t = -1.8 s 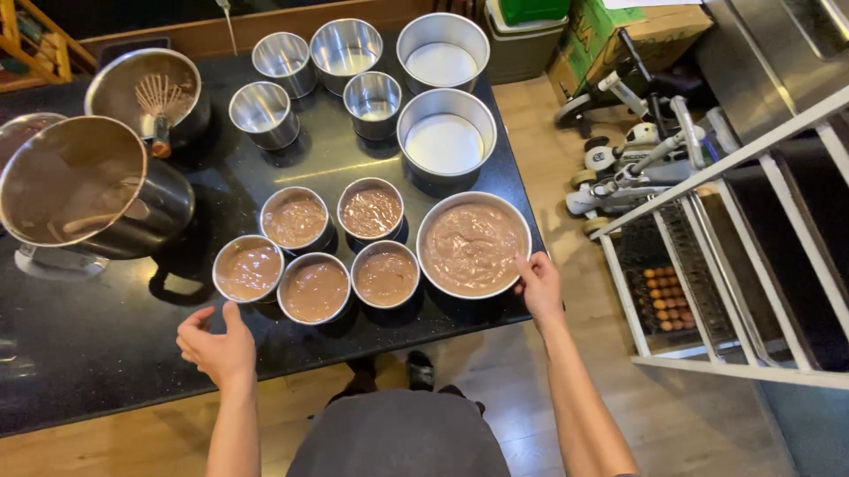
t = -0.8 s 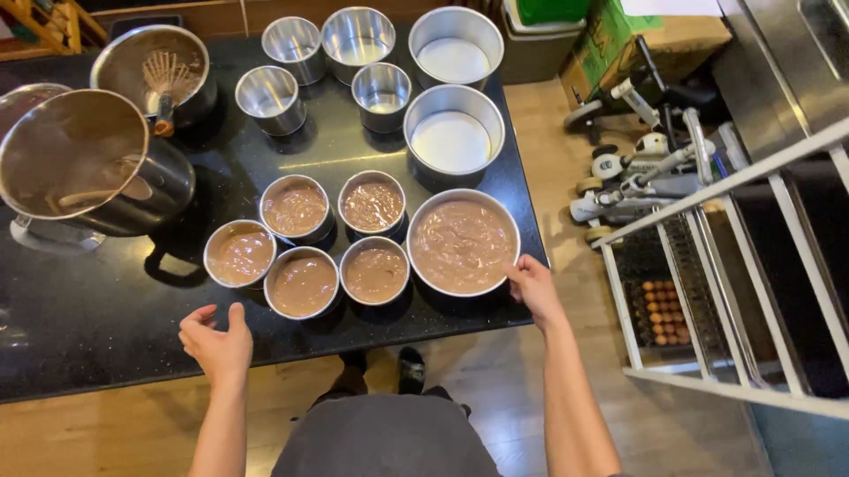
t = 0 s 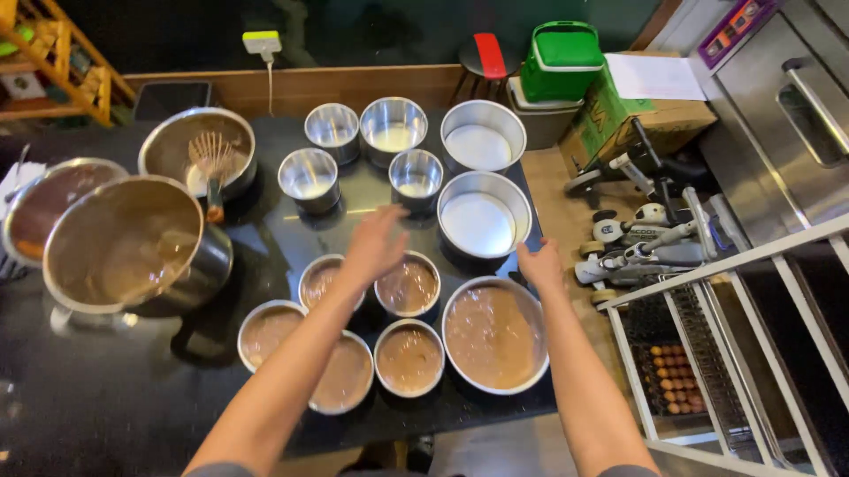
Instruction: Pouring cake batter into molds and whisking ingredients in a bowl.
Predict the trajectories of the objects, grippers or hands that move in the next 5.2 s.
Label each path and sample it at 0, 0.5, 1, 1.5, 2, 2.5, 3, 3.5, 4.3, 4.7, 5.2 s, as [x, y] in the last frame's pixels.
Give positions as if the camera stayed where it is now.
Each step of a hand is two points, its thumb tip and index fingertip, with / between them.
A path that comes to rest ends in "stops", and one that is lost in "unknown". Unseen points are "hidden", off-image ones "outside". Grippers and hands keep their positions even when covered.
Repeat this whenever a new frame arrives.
large empty aluminum cake pan: [484, 215] [454, 218] [437, 204] [434, 205] [435, 213] [333, 303] [320, 336] outside outside outside outside
large flat metal pan base: [476, 224] [447, 226] [432, 212] [433, 211] [441, 223] [350, 305] [331, 340] outside outside outside outside
large empty aluminum cake pan: [483, 136] [483, 136] [483, 136] [483, 136] [483, 136] [482, 148] [448, 180] [446, 190] stops
small empty metal cake pan: [415, 176] [363, 203] [362, 185] stops
left hand: [405, 236]/[403, 211] [352, 231]/[348, 214] [332, 201]/[336, 186] [394, 234]/[382, 218] [411, 235]/[400, 241] [310, 342]/[308, 331] [293, 391]/[285, 377] outside outside outside outside
right hand: [520, 241]/[545, 238] [479, 246]/[498, 238] [468, 198]/[491, 165] [470, 219]/[473, 226] [489, 211]/[484, 207] [465, 192]/[487, 177] [409, 235]/[427, 207] [372, 474]/[338, 452] outside outside outside

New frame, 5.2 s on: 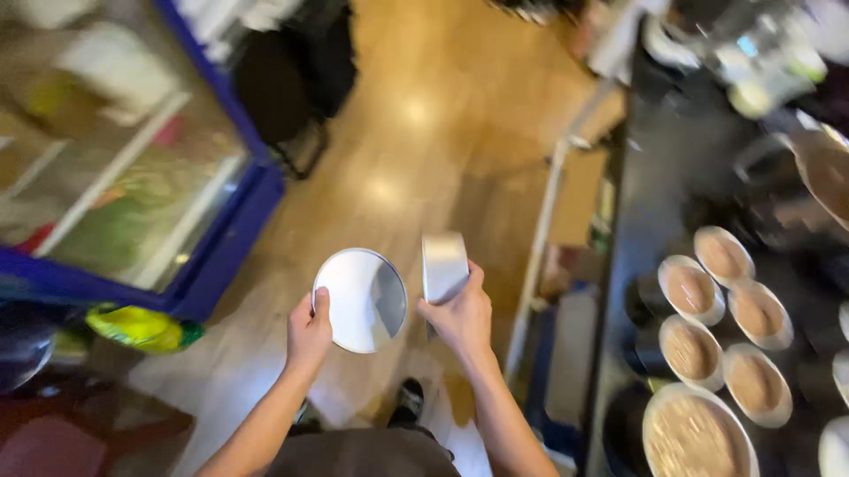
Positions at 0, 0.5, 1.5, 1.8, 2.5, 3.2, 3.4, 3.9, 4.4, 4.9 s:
large empty aluminum cake pan: [444, 268] [29, 291] hidden hidden hidden hidden hidden hidden hidden hidden
large flat metal pan base: [359, 301] outside hidden hidden hidden hidden hidden hidden hidden hidden
left hand: [323, 290]/[336, 303] outside unknown
right hand: [422, 299]/[471, 258] outside/[16, 279] unknown

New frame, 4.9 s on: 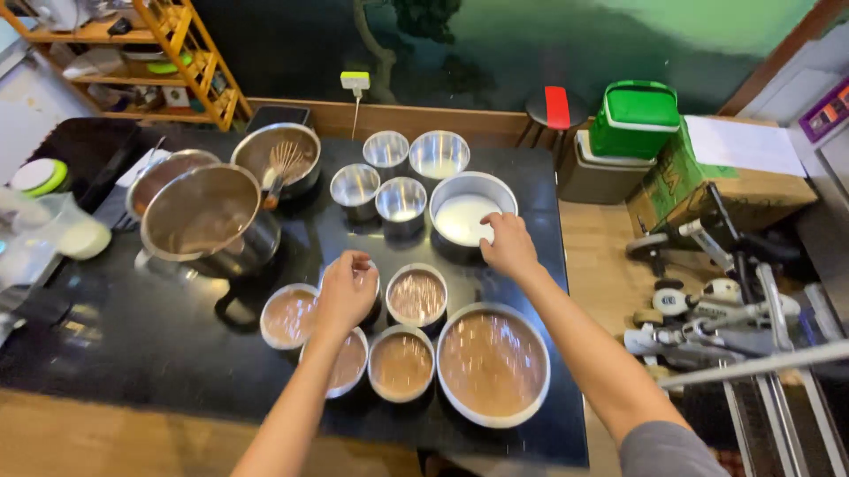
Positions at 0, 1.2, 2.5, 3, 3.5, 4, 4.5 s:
large empty aluminum cake pan: [474, 209] [508, 231] hidden hidden hidden hidden hidden
left hand: [372, 271]/[362, 258] [427, 205]/[419, 181] unknown
right hand: [484, 243]/[485, 224] [503, 191]/[490, 183] unknown

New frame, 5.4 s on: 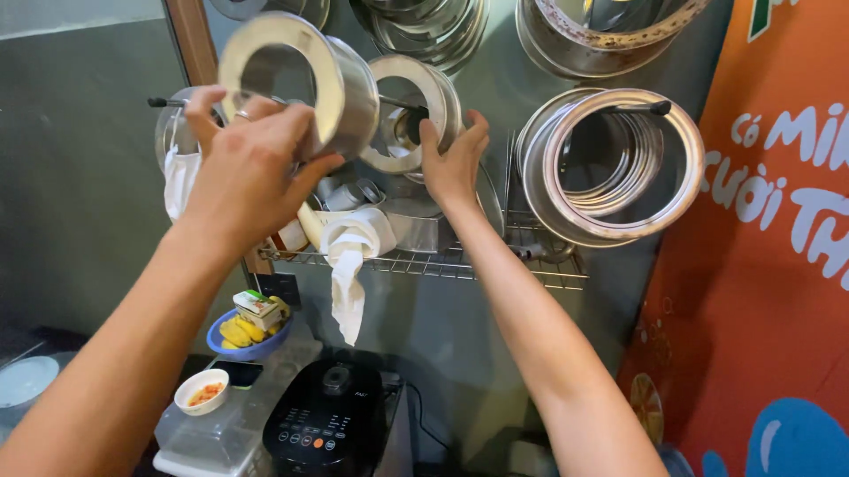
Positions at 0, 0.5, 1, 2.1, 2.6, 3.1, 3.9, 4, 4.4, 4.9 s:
small metal cake ring: [295, 90] [135, 12] [370, 110] [402, 138] [402, 138] [402, 138] hidden hidden hidden hidden
medium metal cake pan ring: [409, 114] [389, 138] [453, 257] [404, 326] [285, 402] [205, 458] [340, 466] outside outside hidden
medium flat metal pan base: hidden hidden hidden hidden hidden hidden [392, 383] [411, 457] outside hidden
left hand: [338, 163]/[312, 145] [225, 102]/[152, 96] [393, 175]/[378, 149] [398, 332]/[395, 280] [270, 394]/[253, 383] [190, 463]/[172, 450] outside outside outside unknown
right hand: [425, 124]/[476, 112] [431, 178]/[483, 135] [491, 295]/[529, 262] [435, 363]/[457, 281] [451, 227]/[448, 213] [485, 185]/[487, 187] [429, 347]/[439, 344] [450, 421]/[460, 416] outside unknown

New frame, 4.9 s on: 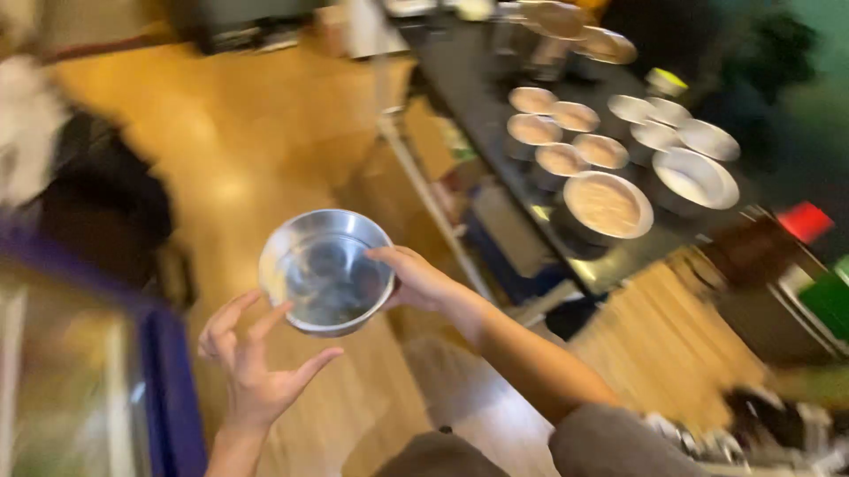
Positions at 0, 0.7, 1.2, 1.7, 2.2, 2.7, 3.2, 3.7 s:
medium metal cake pan ring: [328, 270] [679, 163] [655, 69] [619, 113] [614, 72] stops
medium flat metal pan base: [332, 278] [658, 164] [645, 71] [612, 110] hidden hidden hidden hidden
steel bowl with egg yolks and red mixture: hidden [532, 9] [532, 9] [532, 9] [532, 9] [532, 9] [528, 21] outside
tall steel mixer bowl with handle: [547, 33] [547, 33] [547, 33] [547, 33] [547, 33] [547, 33] [547, 33] [546, 12]
left hand: [338, 347]/[295, 311] [484, 124]/[484, 119] [472, 82]/[468, 81] [467, 66]/[463, 70] [461, 38]/[460, 42] [492, 34]/[491, 40] [509, 37]/[507, 38] outside
right hand: [373, 254]/[359, 262] [685, 180]/[659, 186] [668, 80]/[671, 86] [644, 108]/[650, 106] outside [517, 67]/[525, 73] [528, 72]/[554, 69] [520, 58]/[551, 53]

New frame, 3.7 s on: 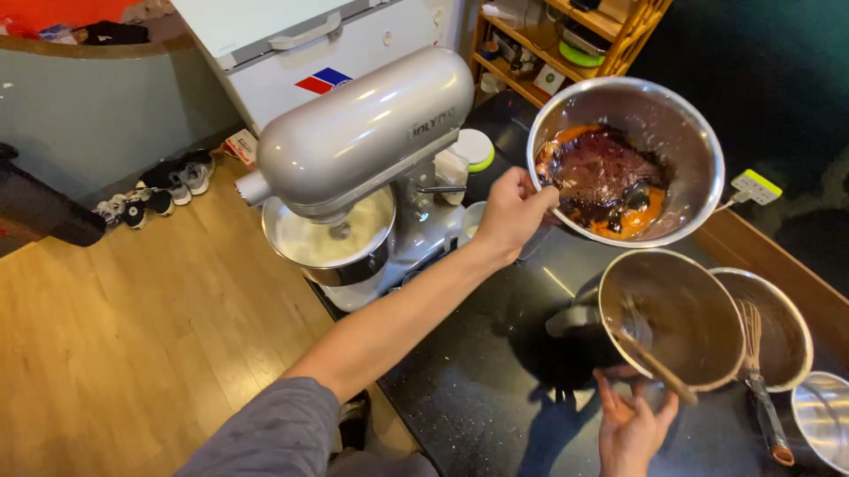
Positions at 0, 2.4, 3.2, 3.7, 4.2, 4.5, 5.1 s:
steel bowl with egg yolks and red mixture: [625, 162] [528, 370] [520, 370] [527, 373] [520, 371] [522, 368] [509, 379]
tall steel mixer bowl with handle: [667, 322] [638, 244] stops
wire whisk: [755, 371] [636, 419] [604, 387] [573, 396] [601, 391] [594, 374] [570, 420]
left hand: [555, 196]/[544, 190] [408, 202]/[430, 193] [471, 323]/[478, 338] [472, 332]/[477, 350] [471, 331]/[473, 349] [474, 329]/[478, 347] [466, 332]/[466, 348]
right hand: [623, 400]/[680, 378] outside [709, 426]/[673, 424] [688, 467]/[637, 473] [710, 441]/[664, 449] [690, 385]/[664, 399] [621, 435]/[603, 466]

